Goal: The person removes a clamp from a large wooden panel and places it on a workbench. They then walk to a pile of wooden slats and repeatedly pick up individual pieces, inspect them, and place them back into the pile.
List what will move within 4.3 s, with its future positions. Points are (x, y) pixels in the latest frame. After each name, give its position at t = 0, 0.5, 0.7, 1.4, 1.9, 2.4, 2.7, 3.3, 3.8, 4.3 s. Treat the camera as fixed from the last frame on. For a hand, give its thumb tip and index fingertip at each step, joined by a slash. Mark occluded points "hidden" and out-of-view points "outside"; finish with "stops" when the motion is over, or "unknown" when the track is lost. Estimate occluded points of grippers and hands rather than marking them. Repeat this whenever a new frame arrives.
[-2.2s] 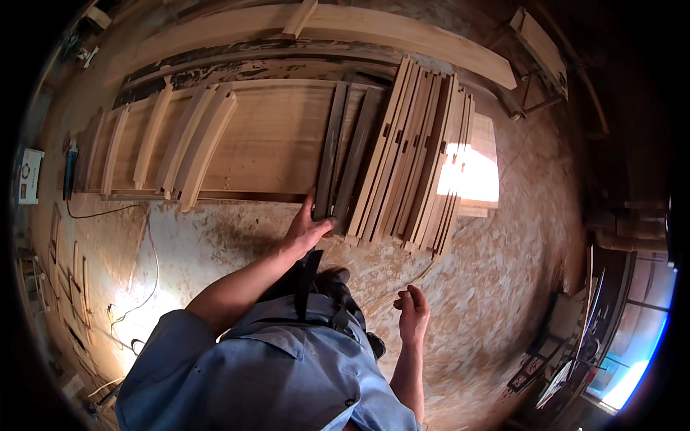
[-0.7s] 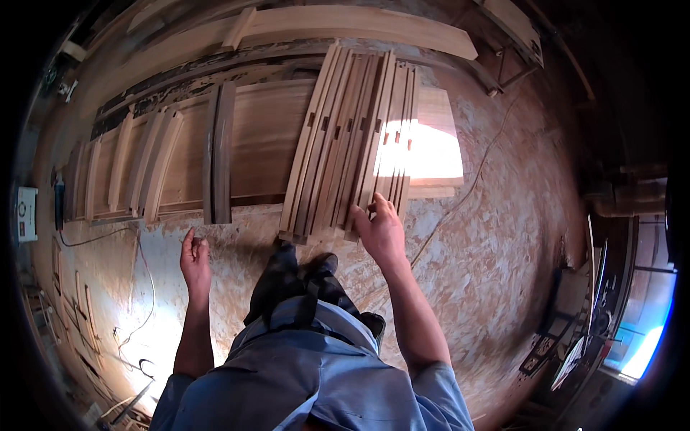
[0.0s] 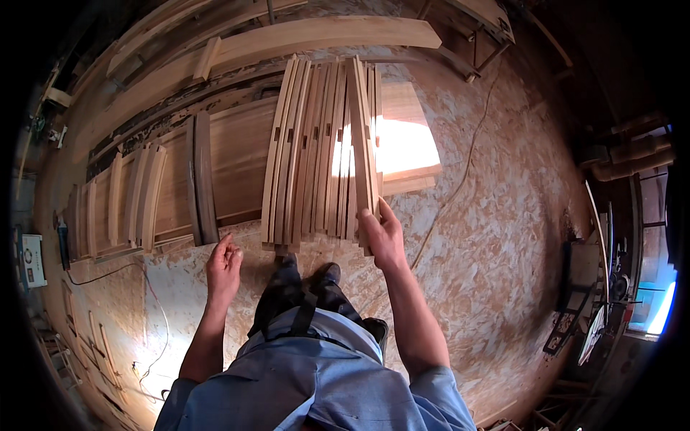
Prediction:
light grooved wooden slat: (362, 145) (396, 157) (403, 162) stops
light grooved wooden slat: (276, 149) (276, 149) (276, 149) (276, 149) (271, 154) (258, 154) (245, 160) (240, 157) (240, 164) (238, 168)
left hand: (239, 253)/(232, 235) (254, 249)/(246, 227) (257, 251)/(250, 228) (273, 220)/(252, 204) (267, 217)/(261, 215) (244, 209)/(253, 207) (232, 211)/(247, 210) (246, 235)/(232, 221) (243, 232)/(239, 215) (238, 229)/(240, 215)
right hand: (366, 210)/(365, 199) (399, 225)/(400, 212) (408, 226)/(405, 214) (408, 216)/(401, 211) (409, 223)/(397, 226) (413, 221)/(396, 227) (412, 221)/(395, 228) (420, 225)/(413, 224) (428, 228)/(428, 222) (426, 233)/(427, 224)

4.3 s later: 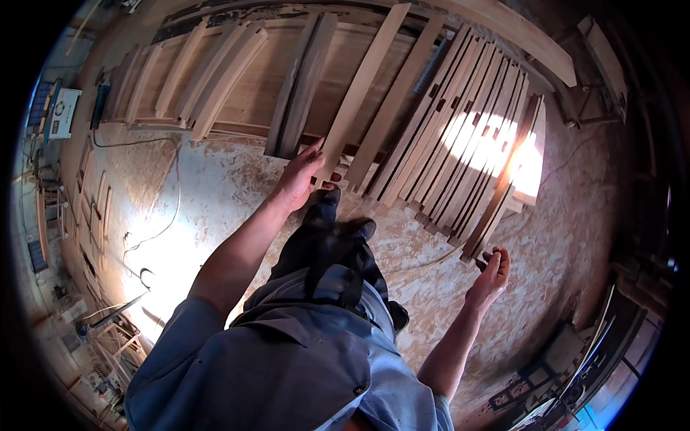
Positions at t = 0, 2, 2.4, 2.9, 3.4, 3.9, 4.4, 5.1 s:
pair of dark wooden slats: (301, 84) (307, 66) (262, 69) (260, 75) stops
light grooved wooden slat: (395, 99) (395, 99) (395, 99) (400, 90) (385, 98) (370, 119) (374, 110) (473, 149)
left hand: (322, 155)/(327, 139) (287, 116)/(272, 88) (280, 108)/(270, 82) (368, 137)/(366, 116) (367, 140)/(354, 130) (349, 155)/(349, 156) (372, 132)/(371, 133) (408, 191)/(411, 162)
right hand: (497, 255)/(499, 246) (475, 265)/(481, 256) (478, 274)/(483, 267) (467, 274)/(472, 267) (470, 273)/(476, 265) (472, 266)/(479, 255) (402, 226)/(401, 207) (431, 243)/(427, 233)

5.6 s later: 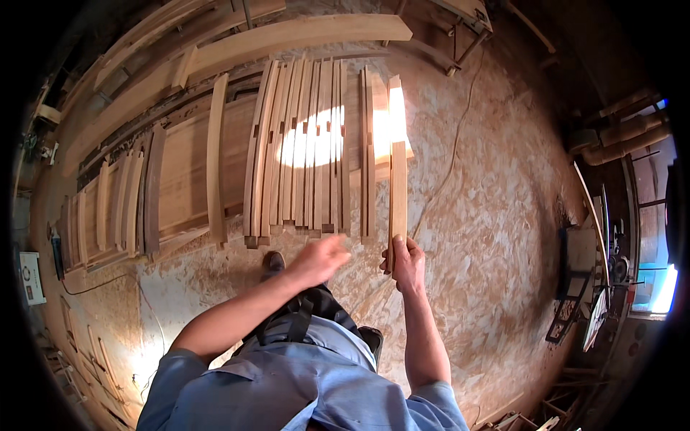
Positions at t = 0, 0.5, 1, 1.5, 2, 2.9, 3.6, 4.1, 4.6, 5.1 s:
light grooved wooden slat: (367, 151) (366, 154) (362, 172) (363, 176) (362, 180) (363, 179) (359, 189) (361, 190) (359, 194) (363, 189)
light grooved wooden slat: (399, 167) (390, 181) (386, 185) (383, 185) (382, 185) (380, 189) (385, 189) (382, 189) stops
left hand: (344, 252)/(341, 239) (367, 237)/(372, 239) (361, 266)/(362, 270) (361, 275)/(359, 279) (367, 281)/(357, 275) (357, 289)/(340, 249) (348, 270)/(363, 269) (349, 261)/(361, 270) (353, 265)/(357, 271) (366, 266)/(367, 265)
right hand: (398, 236)/(388, 243) (400, 243)/(387, 249) (392, 250)/(376, 256) (383, 251)/(373, 255) (382, 254)/(372, 258) (378, 254)/(368, 255) (386, 248)/(371, 253) (379, 247)/(364, 247) (370, 250)/(361, 247) (363, 244)/(362, 239)

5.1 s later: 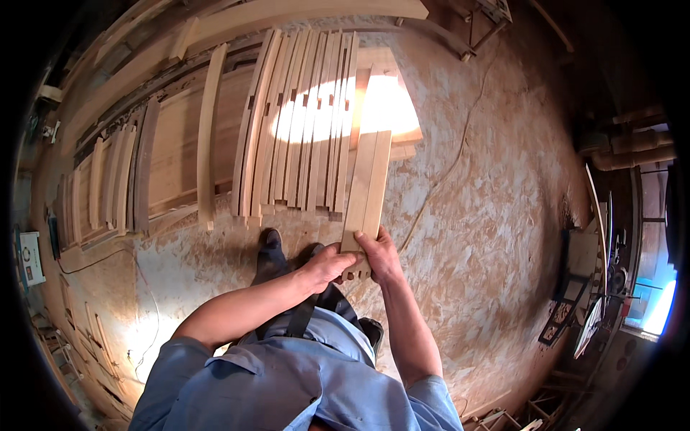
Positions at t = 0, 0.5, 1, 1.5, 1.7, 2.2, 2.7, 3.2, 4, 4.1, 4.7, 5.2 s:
light grooved wooden slat: (363, 169) (378, 130) stops
light grooved wooden slat: (379, 172) (394, 130) stops
brownish grooved wooden slat: (246, 119) (246, 119) (251, 120) (235, 133) (231, 133) (223, 128) (207, 122) (177, 148) (182, 147) (182, 145) (180, 140) (180, 140)
light grooved wooden slat: hidden hidden hidden hidden (254, 130) (254, 130) (254, 130) (254, 130) (254, 135) (255, 134) (244, 132) (232, 127)
left hand: (362, 253)/(364, 252) (341, 268)/(338, 252) (256, 197)/(233, 177) (225, 188)/(239, 186) (219, 196)/(234, 195) (219, 201)/(222, 189) (212, 205)/(198, 183) (167, 203)/(188, 196) (192, 208)/(175, 195) (191, 209)/(175, 195) (244, 218)/(239, 203) (219, 220)/(203, 193)
right hand: (361, 229)/(359, 223) (388, 177)/(383, 177) (390, 205)/(386, 199) (328, 214)/(322, 211) (313, 213)/(309, 211) (279, 220)/(278, 217) (265, 243)/(263, 245) (260, 238)/(257, 242) (265, 221)/(247, 225) (265, 222)/(247, 229) (257, 236)/(240, 247) (271, 215)/(259, 217)

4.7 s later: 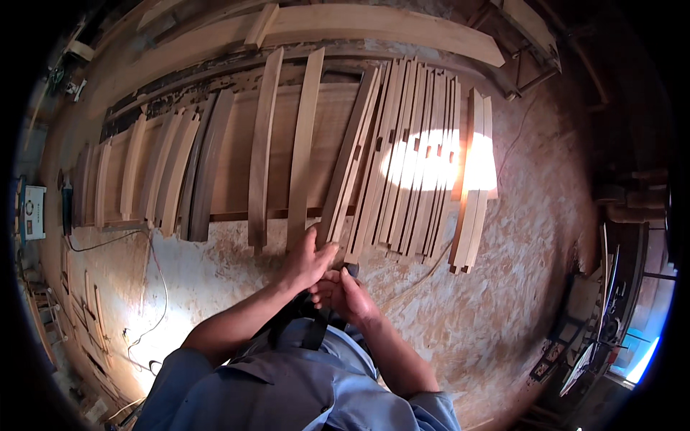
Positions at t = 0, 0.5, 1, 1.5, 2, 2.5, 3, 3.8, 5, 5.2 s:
light grooved wooden slat: (348, 159) (340, 153) (323, 139) (327, 154) (336, 159) stops
light grooved wooden slat: (373, 159) (375, 158) (369, 166) (368, 179) (374, 182) (357, 191) (359, 193) (297, 167) (243, 170) (247, 174)
left hand: (332, 248)/(323, 230) (306, 247)/(295, 217) (276, 241)/(262, 214) (316, 240)/(295, 214) (358, 249)/(340, 217) (350, 253)/(354, 245) (355, 255)/(348, 241) (259, 273)/(240, 259) (250, 265)/(242, 252) (254, 262)/(250, 247)
right hand: (343, 268)/(321, 275) (359, 248)/(344, 248) (353, 260)/(339, 258) (360, 262)/(337, 263) (363, 268)/(344, 271) (338, 289)/(331, 288) (343, 287)/(329, 283) (337, 275)/(333, 264) (338, 233)/(319, 235) (340, 234)/(321, 239)

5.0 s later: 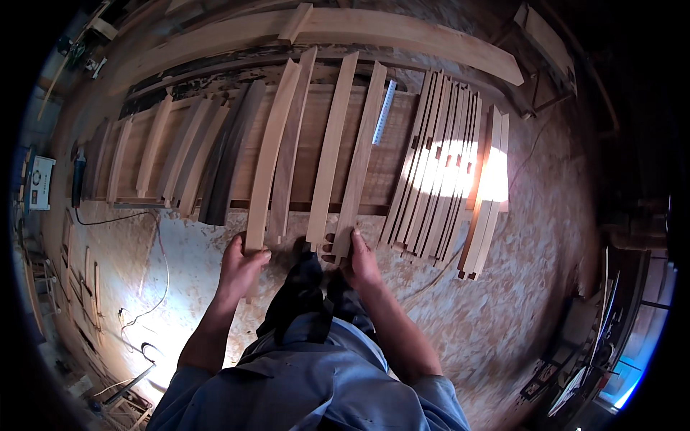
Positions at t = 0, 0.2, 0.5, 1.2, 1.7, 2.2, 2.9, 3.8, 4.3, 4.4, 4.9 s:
brownish grooved wooden slat: (291, 140) (291, 140) (291, 140) (291, 143) (286, 157) (287, 157) (286, 160) (297, 168) (288, 163) (288, 156) (283, 148)
light grooved wooden slat: (268, 159) (272, 163) (262, 161) (264, 152) (265, 156) (270, 155) (270, 157) (282, 162) (274, 160) (275, 154) (267, 149)
left hand: (266, 253)/(259, 240) (270, 250)/(267, 235) (263, 243)/(258, 230) (270, 209)/(269, 199) (271, 212)/(271, 199) (274, 220)/(271, 206) (277, 229)/(280, 217) (277, 250)/(275, 234) (265, 235)/(277, 227) (262, 226)/(274, 220) (246, 214)/(252, 209)
right hand: (355, 230)/(336, 230) (357, 231)/(337, 234) (357, 237)/(352, 236) (283, 226)/(289, 212) (288, 245)/(275, 238) (278, 257)/(288, 235) (283, 265)/(293, 240) (283, 265)/(281, 247) (286, 272)/(289, 251) (299, 280)/(299, 266) (393, 243)/(369, 240)

